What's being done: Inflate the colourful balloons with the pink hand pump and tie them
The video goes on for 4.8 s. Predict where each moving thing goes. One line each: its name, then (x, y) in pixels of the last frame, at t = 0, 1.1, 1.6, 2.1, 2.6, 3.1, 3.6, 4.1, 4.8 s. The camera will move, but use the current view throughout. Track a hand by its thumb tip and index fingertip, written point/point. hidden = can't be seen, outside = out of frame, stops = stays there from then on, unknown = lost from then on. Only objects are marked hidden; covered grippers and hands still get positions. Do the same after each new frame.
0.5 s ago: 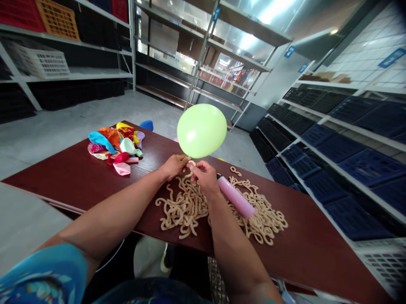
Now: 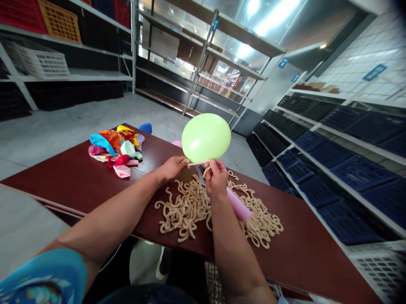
light green inflated balloon: (206, 139) (201, 142) (223, 148) (208, 142) (204, 138) (199, 140) (196, 142) (193, 145) (197, 139)
short beige tying cord: (201, 165) hidden (188, 159) (186, 163) (188, 163) (188, 163) (190, 169) (194, 167) (193, 167)
right hand: (213, 161)/(212, 163) (191, 165)/(188, 164) (190, 163)/(187, 162) (188, 166)/(189, 169) (190, 166)/(188, 165) (189, 167)/(190, 166) (190, 169)/(193, 170) (194, 165)/(197, 168) (193, 165)/(194, 164)

